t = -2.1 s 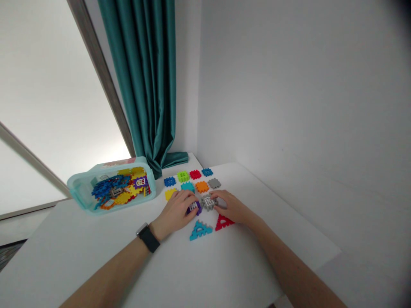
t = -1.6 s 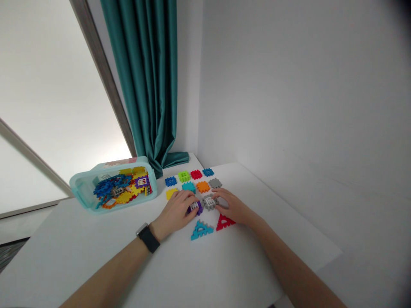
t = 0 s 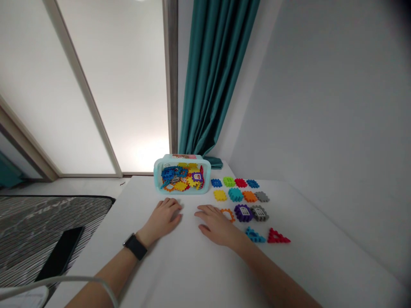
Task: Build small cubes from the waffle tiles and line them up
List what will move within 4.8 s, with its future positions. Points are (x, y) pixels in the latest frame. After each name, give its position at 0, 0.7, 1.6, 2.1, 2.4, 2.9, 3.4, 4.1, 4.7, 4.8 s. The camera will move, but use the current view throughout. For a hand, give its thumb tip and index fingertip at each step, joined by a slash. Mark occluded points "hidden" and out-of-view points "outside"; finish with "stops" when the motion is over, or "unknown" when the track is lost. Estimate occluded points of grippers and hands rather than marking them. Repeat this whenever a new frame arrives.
purple tile with white window: (197, 177) (197, 177) (185, 200) stops
yellow square waffle tile: hidden hidden hidden hidden hidden hidden (181, 199) (180, 214) (186, 223) (185, 223)
bunch of blue waffle tiles: (172, 175) (172, 175) (172, 175) (169, 175) (169, 177) (170, 193) (171, 196) (174, 206) stops
left hand: (179, 216)/(182, 213) (178, 220)/(183, 214) (169, 208)/(172, 206) (160, 202)/(161, 195) (160, 202)/(160, 189) (168, 209)/(169, 191) (170, 210)/(172, 194) (176, 220)/(180, 201) stops
right hand: (202, 226)/(195, 219) (196, 196)/(193, 180) (190, 192)/(185, 180) (178, 185)/(173, 176) (170, 184)/(167, 173) (180, 199)/(169, 188) (185, 196)/(181, 185) (189, 218)/(181, 200) (198, 222)/(194, 205) (197, 224)/(192, 207)

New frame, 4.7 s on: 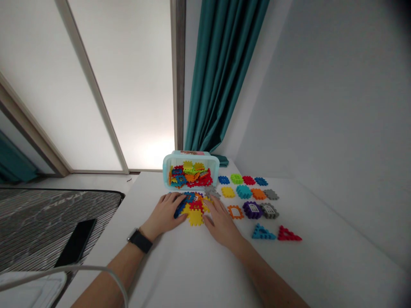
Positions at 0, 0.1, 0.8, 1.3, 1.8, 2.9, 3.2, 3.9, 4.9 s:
yellow square waffle tile: hidden hidden hidden (183, 212) (183, 213) (199, 210) (200, 212) (196, 207) (196, 206)
yellow square waffle tile: (195, 217) (195, 218) (195, 226) stops
red window waffle tile: (196, 204) (196, 205) (190, 212) stops
bunch of blue waffle tiles: (183, 204) (182, 204) (175, 207) (174, 208) (173, 208) (161, 207) stops
left hand: (185, 214)/(188, 197) (185, 214)/(187, 198) (180, 214)/(181, 210) (180, 217)/(184, 213) (179, 215)/(180, 217) (194, 216)/(197, 210) (194, 220)/(197, 206) (192, 215)/(192, 202) (194, 216)/(191, 203)
right hand: (206, 217)/(202, 201) (205, 219)/(200, 202) (202, 224)/(193, 213) (203, 226)/(194, 216) (203, 225)/(195, 215) (204, 212)/(203, 214) (205, 209)/(202, 206) (206, 216)/(199, 204) (205, 213)/(204, 201)

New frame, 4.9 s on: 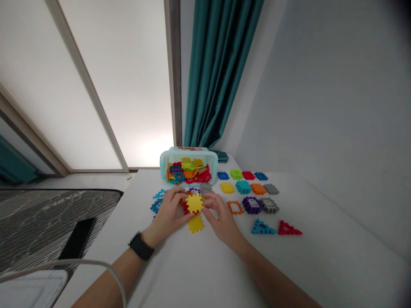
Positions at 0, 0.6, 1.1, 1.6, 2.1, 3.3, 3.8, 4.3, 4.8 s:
yellow square waffle tile: (195, 203) (200, 211) (198, 205) (196, 203) (196, 203) (200, 206) stops
left hand: (192, 212)/(189, 200) (194, 221)/(197, 203) (193, 215)/(194, 199) (192, 212)/(192, 197) (193, 212)/(192, 198) (191, 211)/(194, 203) (195, 217)/(196, 200) (198, 222)/(194, 202) (193, 214)/(193, 198)
right hand: (203, 209)/(202, 197) (206, 205)/(202, 205) (210, 205)/(205, 200) (206, 212)/(199, 203) (206, 211)/(200, 205) (204, 209)/(200, 196) (203, 205)/(207, 205) (204, 204)/(208, 200) (201, 209)/(202, 198)

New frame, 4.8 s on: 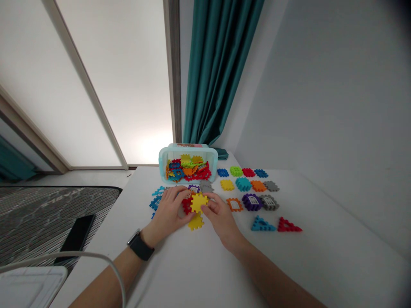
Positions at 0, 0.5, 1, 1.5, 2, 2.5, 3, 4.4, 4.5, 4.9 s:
yellow square waffle tile: (199, 203) (195, 200) (195, 201) (198, 202) (201, 202) (217, 195) (228, 182) stops
left hand: (193, 211)/(193, 195) (191, 209)/(190, 194) (192, 210)/(191, 195) (195, 212)/(193, 197) (198, 210)/(196, 196) (213, 204)/(212, 190) (221, 198)/(224, 192) (225, 203)/(225, 197) stops
right hand: (200, 206)/(202, 195) (205, 209)/(198, 201) (205, 208)/(197, 203) (205, 211)/(198, 204) (209, 209)/(201, 199) (225, 203)/(218, 194) (236, 186)/(230, 180) (234, 188)/(230, 182) stops

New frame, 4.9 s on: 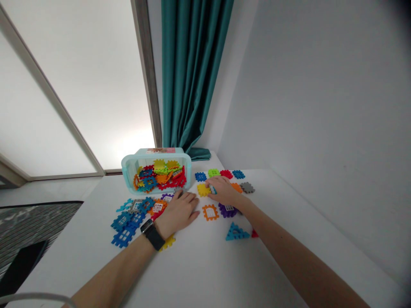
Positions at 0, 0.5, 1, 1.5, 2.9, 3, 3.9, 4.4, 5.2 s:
blue window waffle tile: hidden hidden hidden (144, 206) (147, 211) (147, 210) (161, 223) (166, 218) (165, 219)
left hand: (199, 212)/(201, 204) (188, 207)/(191, 198) (146, 207)/(151, 199) (146, 215)/(148, 207) (149, 220)/(150, 202) (149, 219)/(149, 201) (164, 233)/(163, 211) (157, 230)/(159, 209) (158, 230)/(160, 211)
right hand: (211, 194)/(207, 189) (205, 197)/(199, 190) (178, 224)/(171, 211) (174, 235)/(165, 218) (176, 238)/(167, 222) (177, 238)/(167, 222) (172, 230)/(166, 223) (176, 227)/(168, 219) (175, 227)/(169, 219)

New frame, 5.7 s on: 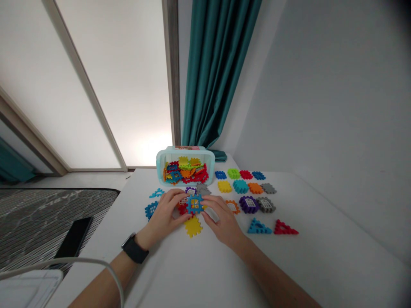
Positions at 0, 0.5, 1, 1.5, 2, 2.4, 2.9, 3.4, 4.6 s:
blue window waffle tile: (195, 204) (200, 210) (197, 212) (196, 212) (198, 207) (196, 205) (196, 205) (197, 205) (208, 203)
left hand: (190, 213)/(190, 197) (192, 209)/(193, 215) (190, 204)/(189, 213) (191, 205)/(190, 209) (192, 211)/(192, 205) (193, 215)/(193, 201) (191, 215)/(191, 200) (192, 215)/(192, 199) (202, 212)/(202, 196)
right hand: (205, 212)/(199, 205) (207, 206)/(205, 209) (201, 206)/(199, 211) (201, 209)/(200, 210) (207, 210)/(201, 210) (206, 212)/(200, 209) (203, 215)/(199, 207) (203, 216)/(201, 203) (213, 212)/(209, 198)

